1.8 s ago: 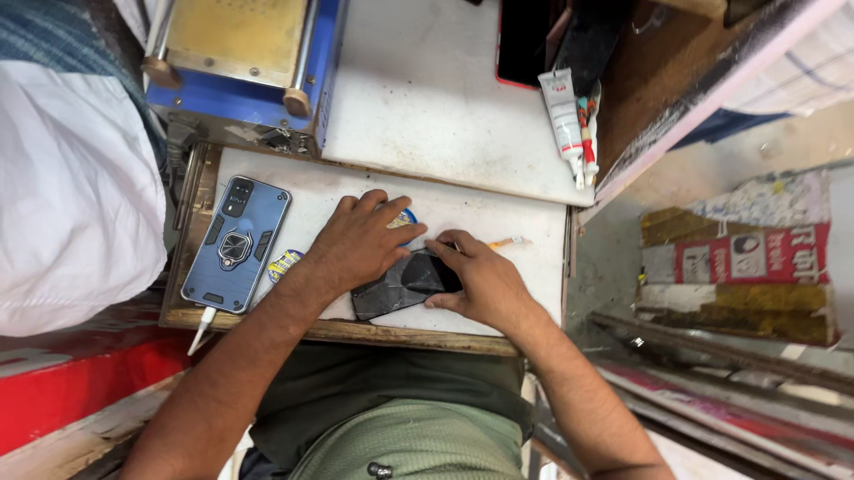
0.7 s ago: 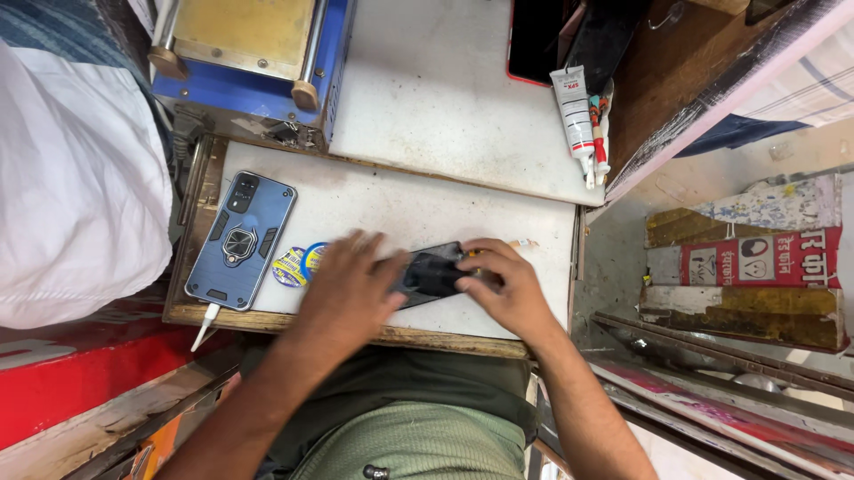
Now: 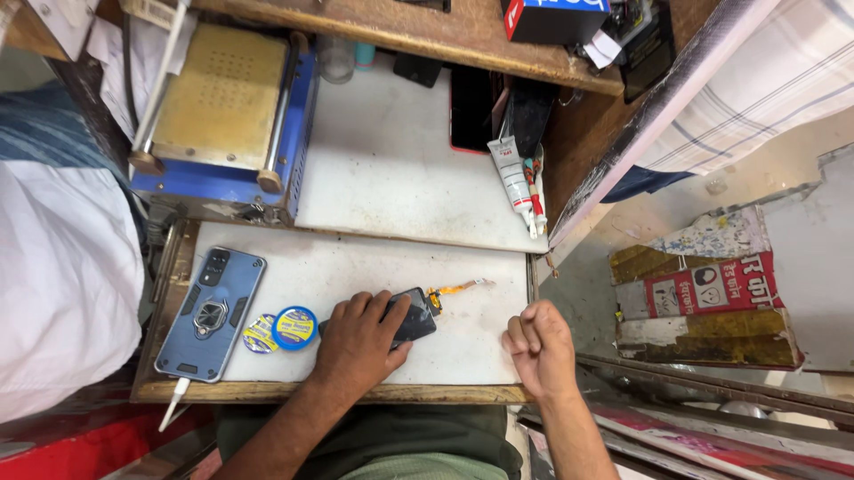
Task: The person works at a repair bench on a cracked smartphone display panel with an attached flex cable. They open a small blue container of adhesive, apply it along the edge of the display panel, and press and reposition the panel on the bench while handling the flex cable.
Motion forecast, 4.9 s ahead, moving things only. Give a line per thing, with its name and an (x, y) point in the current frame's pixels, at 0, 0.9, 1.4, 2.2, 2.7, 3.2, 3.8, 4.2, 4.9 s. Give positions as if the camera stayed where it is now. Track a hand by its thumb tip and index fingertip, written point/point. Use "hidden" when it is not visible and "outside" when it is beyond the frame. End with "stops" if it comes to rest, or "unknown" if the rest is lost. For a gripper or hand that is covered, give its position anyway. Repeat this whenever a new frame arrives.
cracked display panel with flex cable: (398, 321) (399, 320) (396, 322) (397, 315) (381, 322) (377, 325) stops
small round blue spool with yellow label: (295, 328) (295, 328) (295, 328) (295, 328) (324, 289) (305, 313) (282, 335) (276, 355) (245, 404)
left hand: (406, 347)/(404, 296) (404, 348)/(399, 298) (404, 353)/(393, 307) (386, 330)/(384, 288) (335, 314)/(349, 293) (327, 341)/(336, 312) (301, 361)/(306, 336) (293, 381)/(297, 355) (270, 432)/(272, 401)
right hand: (507, 317)/(501, 316) (442, 324)/(445, 318) (460, 373)/(463, 365) (574, 395)/(564, 391) (404, 353)/(391, 289) (394, 354)/(387, 277) (390, 356)/(382, 281) (389, 356)/(382, 282) (391, 355)/(388, 285)

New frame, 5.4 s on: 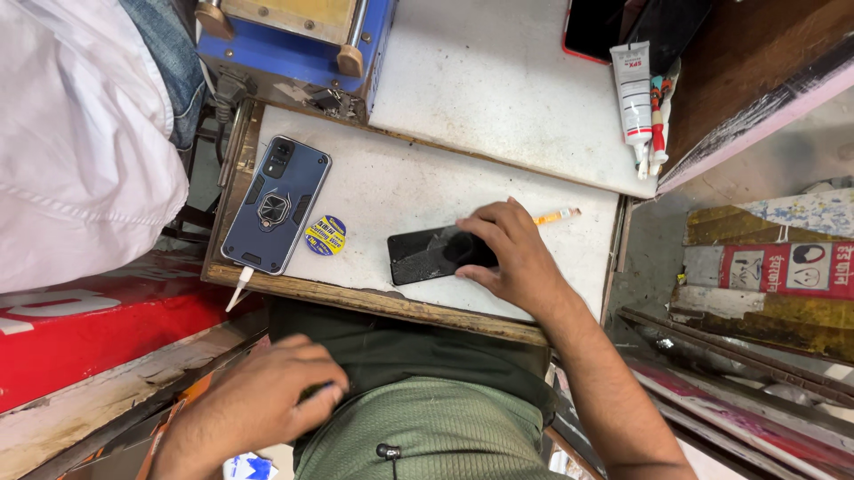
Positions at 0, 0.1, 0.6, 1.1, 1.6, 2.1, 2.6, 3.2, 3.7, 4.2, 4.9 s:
cracked display panel with flex cable: (440, 253) (444, 255) (446, 238) (470, 230) (476, 238) outside outside outside outside outside outside
small round blue spool with yellow label: (318, 391) (317, 410) (425, 341) (507, 289) (538, 262) (533, 263) (531, 267) (527, 270) (525, 304) (610, 260) (532, 299)
left hand: (336, 400)/(335, 391) (338, 429)/(338, 423) (437, 357)/(438, 337) (472, 292)/(460, 238) (464, 259)/(462, 214) outside outside outside outside outside (507, 308)/(527, 273)
right hand: (459, 279)/(461, 221) (470, 270)/(471, 221) (470, 219)/(468, 183) (515, 287)/(498, 258) (542, 263)/(538, 235) (536, 263)/(532, 235) (532, 268)/(528, 239) (527, 269)/(521, 242) (509, 295)/(508, 285) (588, 259)/(600, 233) (508, 309)/(518, 233)

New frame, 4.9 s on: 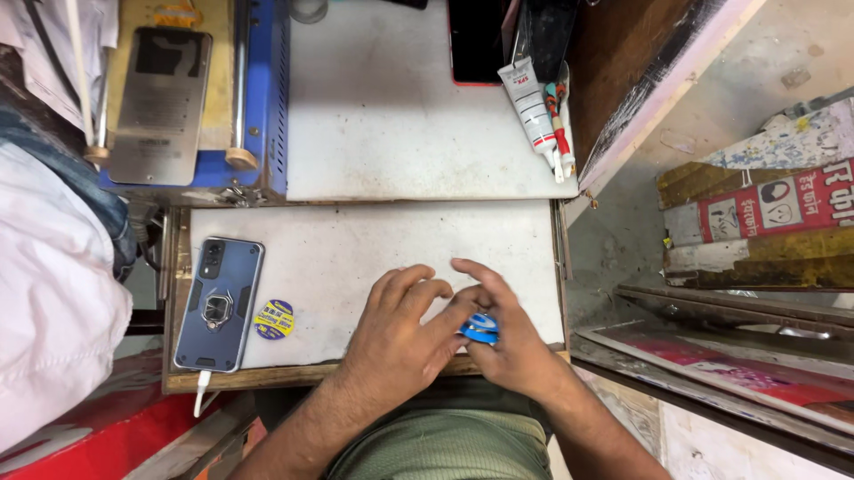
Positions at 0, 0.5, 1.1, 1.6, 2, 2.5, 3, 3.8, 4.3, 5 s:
small round blue spool with yellow label: (479, 328) (393, 278) (396, 317) (392, 308) (362, 285) (374, 345) (413, 364) (367, 327) (352, 359) (294, 368)
left hand: (460, 341)/(468, 304) (384, 286)/(389, 271) (379, 318)/(398, 306) (378, 305)/(396, 296) (350, 290)/(364, 277) (380, 353)/(380, 332) (404, 373)/(412, 347) (375, 336)/(379, 308) (358, 356)/(365, 337) (297, 357)/(302, 341)
right hand: (471, 337)/(458, 262) (490, 316)/(479, 332) (432, 302)/(420, 308) (433, 317)/(426, 322) (510, 305)/(501, 314) (613, 266)/(600, 275) (440, 398)/(410, 312) (564, 282)/(541, 301) (590, 271)/(585, 302) (618, 248)/(632, 212)

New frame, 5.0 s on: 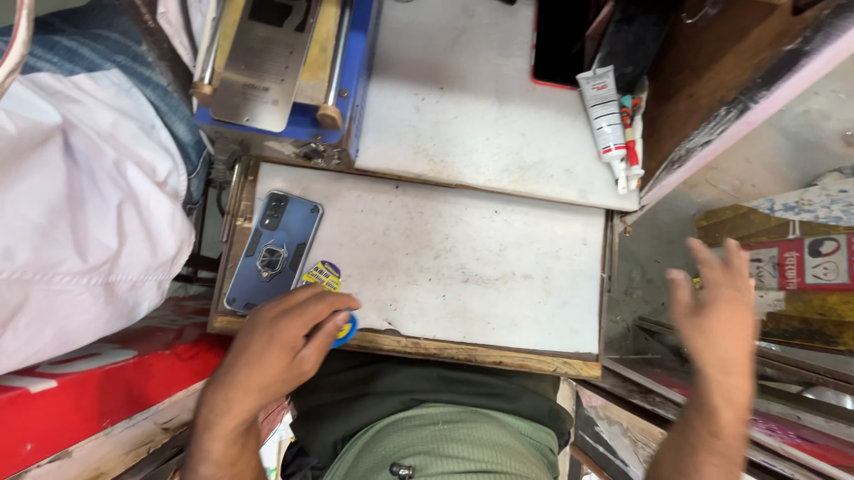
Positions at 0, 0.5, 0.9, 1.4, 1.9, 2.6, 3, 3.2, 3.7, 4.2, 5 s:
small round blue spool with yellow label: (339, 328) (439, 339) (416, 341) (417, 328) (417, 324) (388, 301) (424, 318) (419, 324) (420, 338) (431, 337) (401, 315)
left hand: (344, 318)/(350, 304) (446, 339)/(456, 325) (429, 332)/(438, 324) (433, 321)/(441, 311) (428, 321)/(436, 308) (401, 300)/(407, 287) (427, 320)/(441, 305) (420, 326)/(440, 307) (428, 339)/(441, 327) (432, 339)/(445, 327) (414, 323)/(421, 298)
right hand: (671, 271)/(692, 238) (496, 339)/(484, 296) (473, 322)/(468, 317) (542, 304)/(528, 314) (520, 301)/(521, 295) (491, 292)/(477, 308) (480, 313)/(460, 279) (437, 324)/(431, 316) (480, 305)/(477, 272) (530, 287)/(509, 304) (471, 321)/(494, 335)

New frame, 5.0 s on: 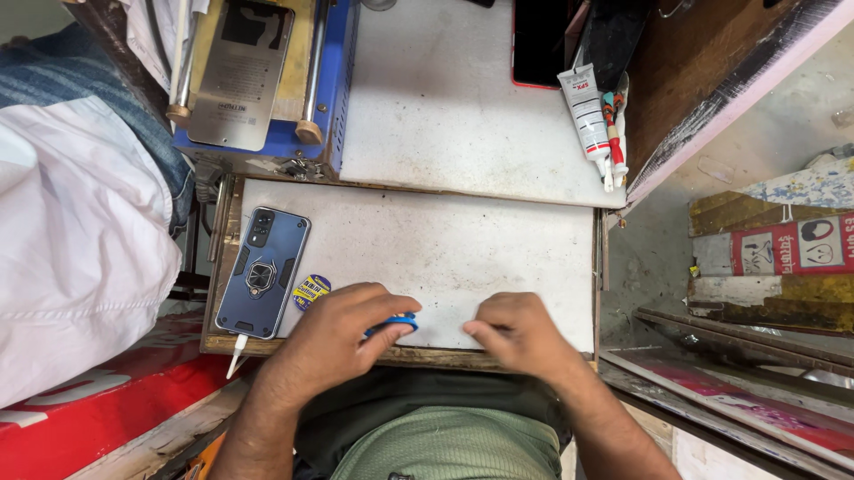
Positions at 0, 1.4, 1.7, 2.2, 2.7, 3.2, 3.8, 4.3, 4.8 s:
small round blue spool with yellow label: (394, 325) (288, 271) (286, 266) (327, 270) (344, 264) (330, 254) (339, 242) stops
left hand: (407, 333)/(412, 308) (277, 260)/(262, 250) (288, 268)/(274, 243) (324, 276)/(314, 244) (338, 253)/(327, 248) (327, 250)/(321, 232) (317, 307)/(310, 276) (319, 296)/(311, 289) (306, 294)/(302, 292)
right hand: (466, 328)/(490, 339) (496, 333)/(529, 355) (444, 362)/(481, 378) (460, 343)/(496, 365) (465, 320)/(496, 346) (443, 288)/(469, 314) (441, 287)/(460, 311) stops

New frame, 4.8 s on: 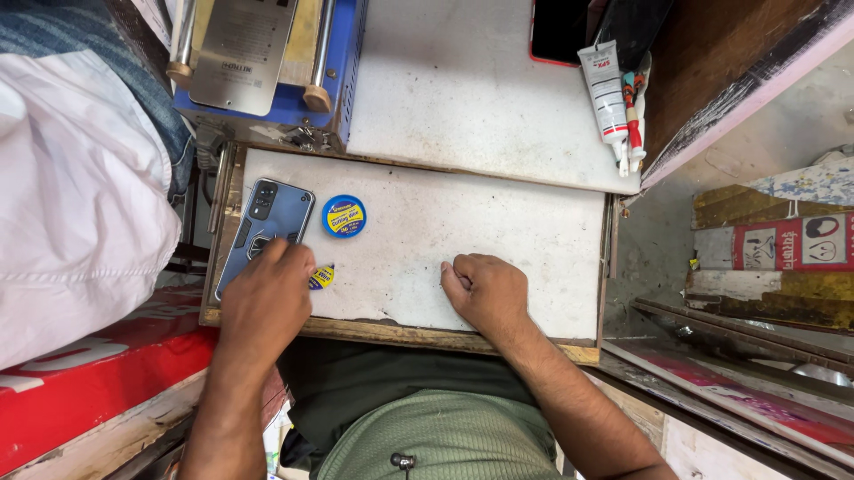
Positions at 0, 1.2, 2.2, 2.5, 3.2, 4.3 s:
cracked display panel with flex cable: (243, 44) (243, 44) (243, 44) (253, 14) (260, 13) (259, 2)
small round blue spool with yellow label: (344, 216) (291, 216) (265, 222) stops
left hand: (308, 269)/(304, 266) (309, 237)/(305, 200) (286, 114)/(269, 79) (298, 14)/outside (297, 19)/outside (285, 21)/outside
right hand: (447, 266)/(465, 288) (442, 272)/(463, 293) (640, 288)/(645, 257) (518, 302)/(532, 268) (512, 297)/(527, 259) (493, 305)/(513, 264)

